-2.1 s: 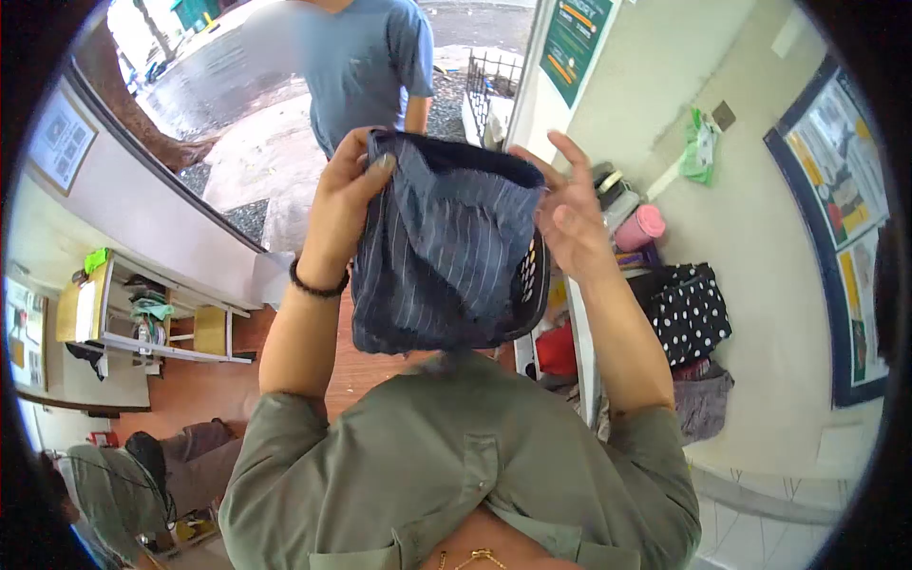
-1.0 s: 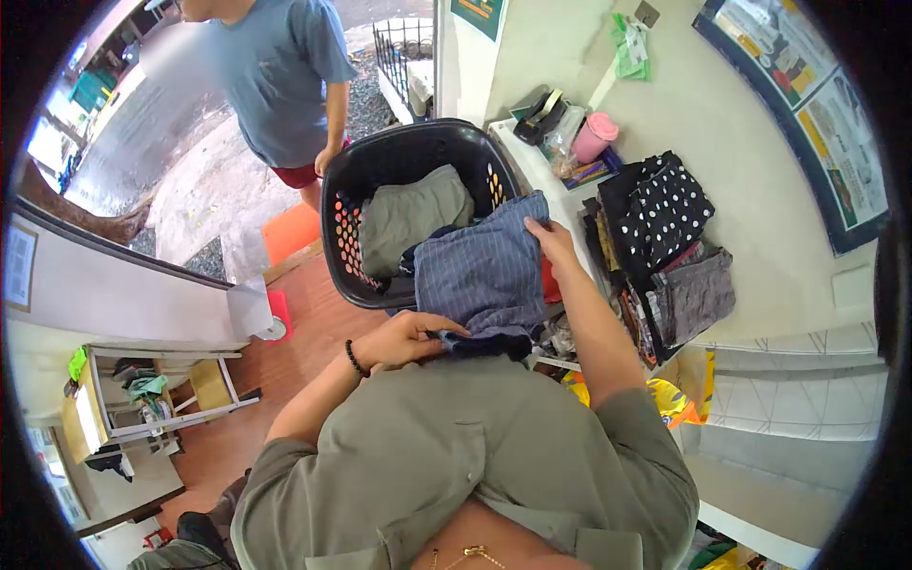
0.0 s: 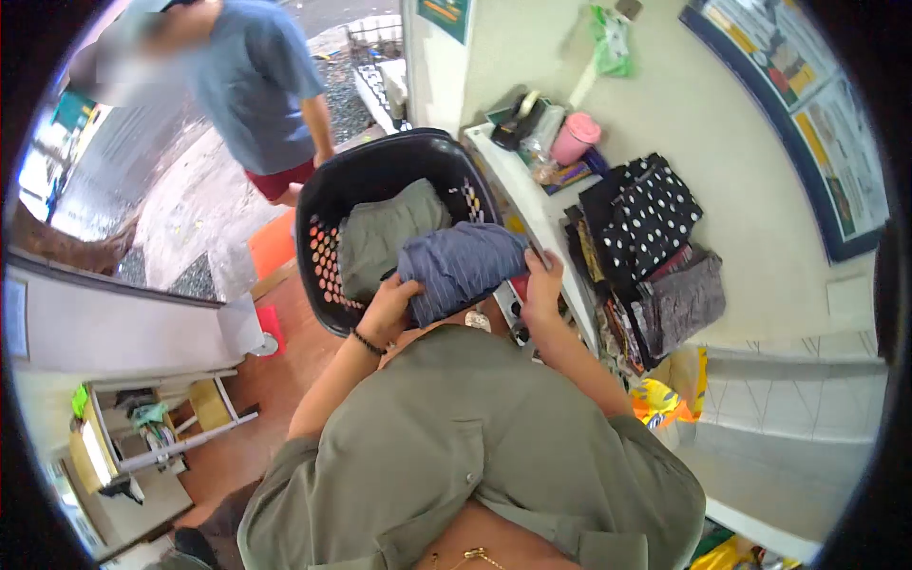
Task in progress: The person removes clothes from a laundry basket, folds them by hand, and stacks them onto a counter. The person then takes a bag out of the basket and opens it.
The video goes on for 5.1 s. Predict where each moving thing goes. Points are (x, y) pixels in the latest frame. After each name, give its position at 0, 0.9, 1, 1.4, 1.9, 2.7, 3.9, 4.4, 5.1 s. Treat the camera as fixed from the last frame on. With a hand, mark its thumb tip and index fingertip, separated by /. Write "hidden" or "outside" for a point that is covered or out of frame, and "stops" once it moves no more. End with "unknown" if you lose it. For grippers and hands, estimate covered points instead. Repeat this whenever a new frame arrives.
blue striped shorts: (463, 266) (708, 273) (687, 280) stops
olive green shorts: (388, 232) (388, 232) (388, 232) (388, 232) (388, 232) (388, 232) (388, 232) (402, 189) (391, 239)
left hand: (423, 281)/(430, 274) (477, 324)/(488, 300) (477, 318)/(486, 295) (475, 296)/(474, 278) (459, 276)/(457, 267) (454, 278)/(455, 268) (365, 279)/(386, 251) (350, 178)/(363, 167) (341, 239)/(356, 229)
right hand: (533, 251)/(539, 249) (738, 288)/(725, 280) (718, 295)/(719, 300) (669, 271)/(698, 261) (674, 265)/(702, 263) (674, 264)/(701, 262) (432, 301)/(431, 291) (426, 291)/(428, 279) (388, 239)/(380, 210)

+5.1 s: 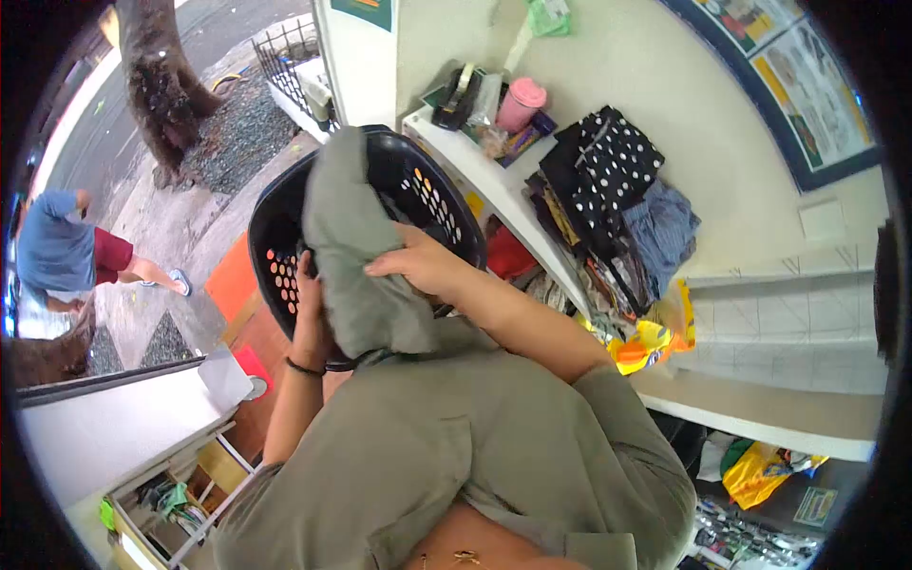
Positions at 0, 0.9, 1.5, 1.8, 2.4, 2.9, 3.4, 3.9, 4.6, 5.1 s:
olive green shorts: (359, 256) (294, 319) (335, 254) (325, 231) stops
charcoal and navy folded clothes: hidden (388, 292) (419, 154) (423, 228) (691, 207) (670, 231) (661, 233) (671, 224) stops
dark gray folded shorts: (308, 273) (308, 273) (308, 273) (308, 273) (308, 273) (308, 273) (308, 273) (308, 273) (420, 286) (443, 249)
left hand: (309, 275)/(319, 256) (275, 354)/(289, 343) (310, 253)/(293, 234) (406, 217)/(410, 202) (699, 176)/(695, 162) (630, 195)/(637, 161) (634, 191)/(645, 158) (417, 263)/(413, 250) (410, 297)/(407, 282) (418, 219)/(413, 199)
right hand: (368, 270)/(348, 238) (410, 290)/(386, 246) (473, 137)/(459, 106) (491, 241)/(479, 226) (714, 220)/(703, 214) (649, 215)/(675, 195) (635, 220)/(656, 198) (616, 220)/(631, 204) (466, 293)/(473, 264) (453, 223)/(459, 190)

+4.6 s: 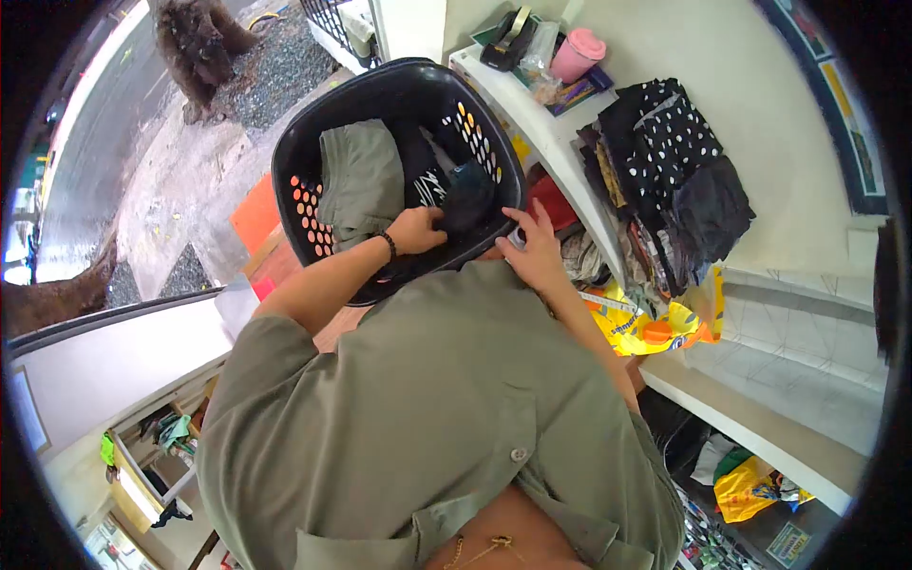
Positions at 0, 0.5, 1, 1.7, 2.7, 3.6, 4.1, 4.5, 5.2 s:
dark gray folded shorts: (453, 221) (469, 173) (585, 122) (679, 131) (668, 132) stops
plain black garment: hidden hidden hidden hidden hidden (401, 216) (482, 92) (583, 154) (740, 220)
left hand: (440, 235)/(439, 220) (459, 146)/(455, 128) (641, 96)/(631, 57) (675, 99)/(663, 71) (462, 163)/(446, 119) (317, 204)/(323, 164) (398, 191)/(402, 167) (556, 105)/(598, 100) (720, 144)/(731, 121)
right hand: (501, 238)/(513, 208) (499, 155)/(508, 124) (622, 153)/(608, 131) (696, 162)/(701, 168) (675, 127)/(684, 117) (407, 165)/(403, 166) (524, 56)/(495, 41) (672, 193)/(668, 158) (755, 197)/(787, 195)

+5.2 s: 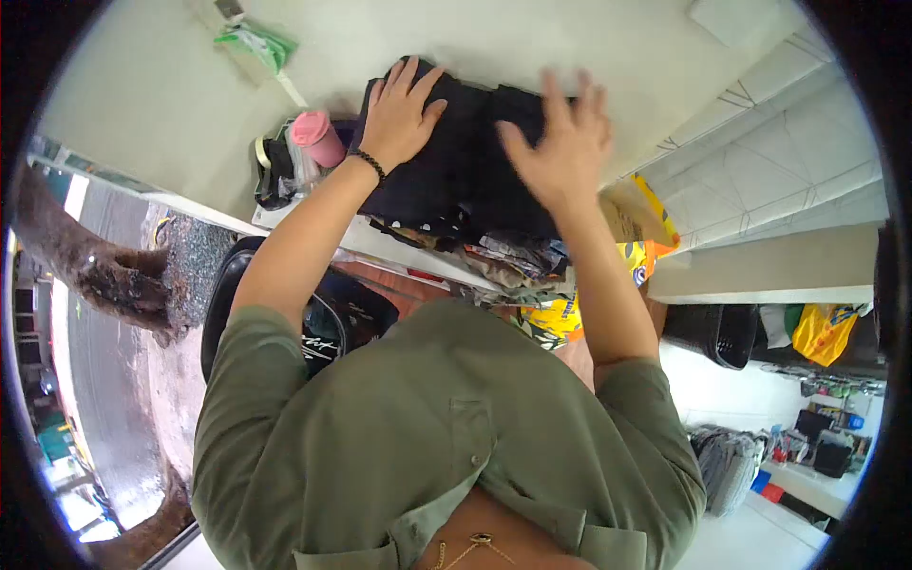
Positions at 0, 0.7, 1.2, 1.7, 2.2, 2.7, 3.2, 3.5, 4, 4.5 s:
olive green shorts: (253, 362) (253, 362) (253, 362) (259, 374) (270, 368) (188, 412) (379, 454) (534, 410) (600, 387) (549, 405)
left hand: (448, 104)/(438, 67) (455, 119)/(443, 87) (297, 282)/(276, 260) (278, 364)/(240, 353) (271, 383)/(242, 369) (191, 438)/(194, 418) (403, 474)/(371, 427) (527, 431)/(509, 383) (528, 382)/(565, 366) (575, 419)/(564, 396)
right hand: (510, 127)/(551, 75) (497, 155)/(519, 121) (547, 280)/(560, 259) (449, 312)/(463, 285) (350, 332)/(345, 310) (420, 333)/(418, 315) (503, 448)/(479, 418) (537, 413)/(533, 388) (639, 388)/(623, 360) (580, 399)/(565, 380)

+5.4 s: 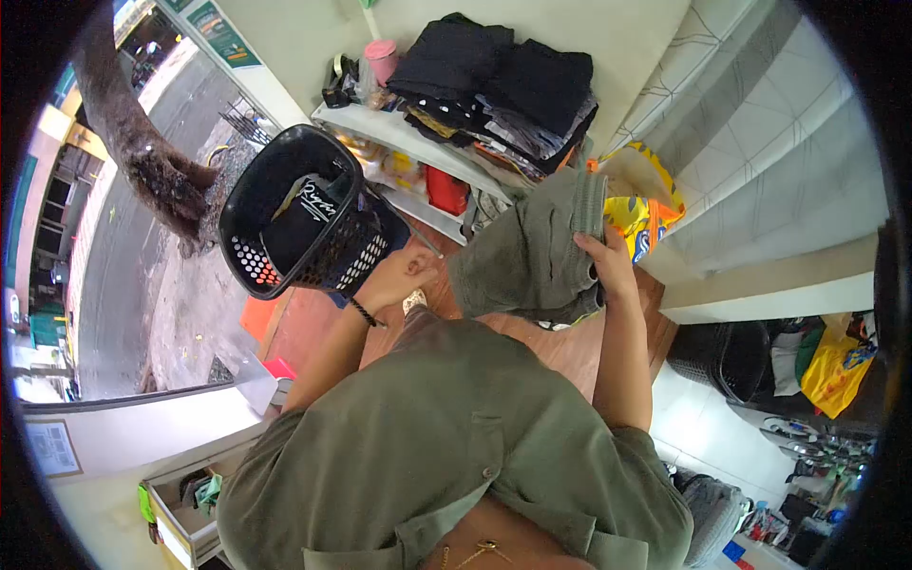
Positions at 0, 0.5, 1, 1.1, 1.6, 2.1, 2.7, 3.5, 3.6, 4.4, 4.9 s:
olive green shorts: (534, 254) (424, 151) (404, 130) (412, 131) (461, 29) (481, 30) (494, 66) (509, 103) (508, 102) (518, 112) (509, 98)
left hand: (437, 274)/(435, 257) (423, 295)/(448, 300) (326, 145)/(353, 131) (344, 147)/(366, 135) (402, 5)/(413, 7) (453, 15)/outside (449, 36)/(446, 22) (433, 57)/(442, 74) (433, 58)/(443, 76) (433, 67)/(444, 86) (422, 54)/(424, 68)
right hand: (578, 234)/(577, 220) (476, 133)/(461, 119) (549, 117)/(540, 100) (540, 126)/(538, 108) (591, 76)/(587, 76) (571, 43)/(608, 30) (564, 65)/(578, 63) (583, 165)/(586, 163) (584, 160)/(584, 159) (588, 163)/(576, 165) (604, 149)/(611, 157)

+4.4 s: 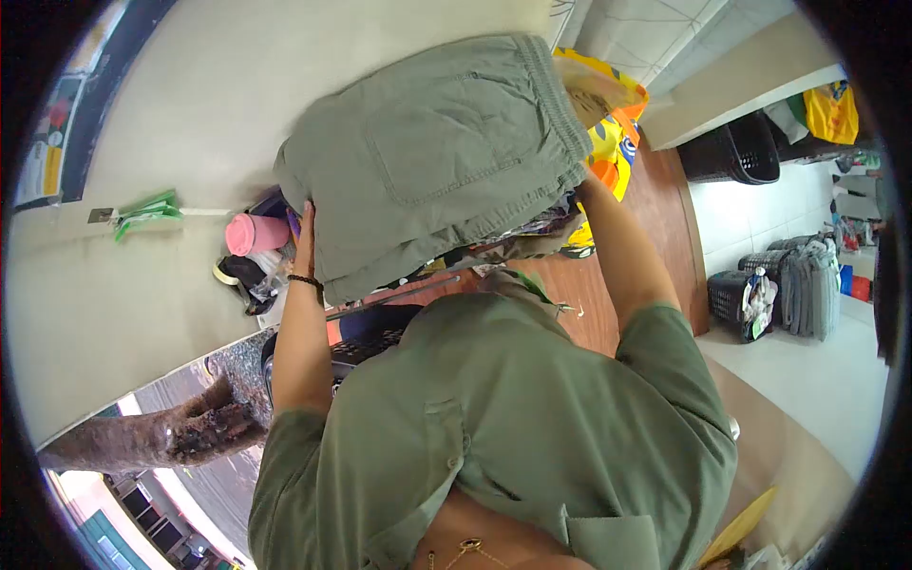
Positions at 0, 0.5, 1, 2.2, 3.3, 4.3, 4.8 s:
olive green shorts: (430, 160) (412, 162) (376, 197) stops
black shirt with white lettering: hidden hidden hidden (365, 414) (259, 497) (418, 165) (394, 230)
left hand: (304, 203)/(330, 197) (283, 214)/(297, 211) (349, 167)/(316, 147) (351, 416)/(335, 415) (250, 460)/(251, 434) (360, 160)/(330, 142) (322, 382)/(308, 382)
right hand: (540, 143)/(527, 149) (543, 113)/(549, 109) (421, 141)/(442, 85) (336, 286)/(302, 258) (323, 407)/(294, 365) (409, 165)/(404, 111) (411, 146)/(401, 99)

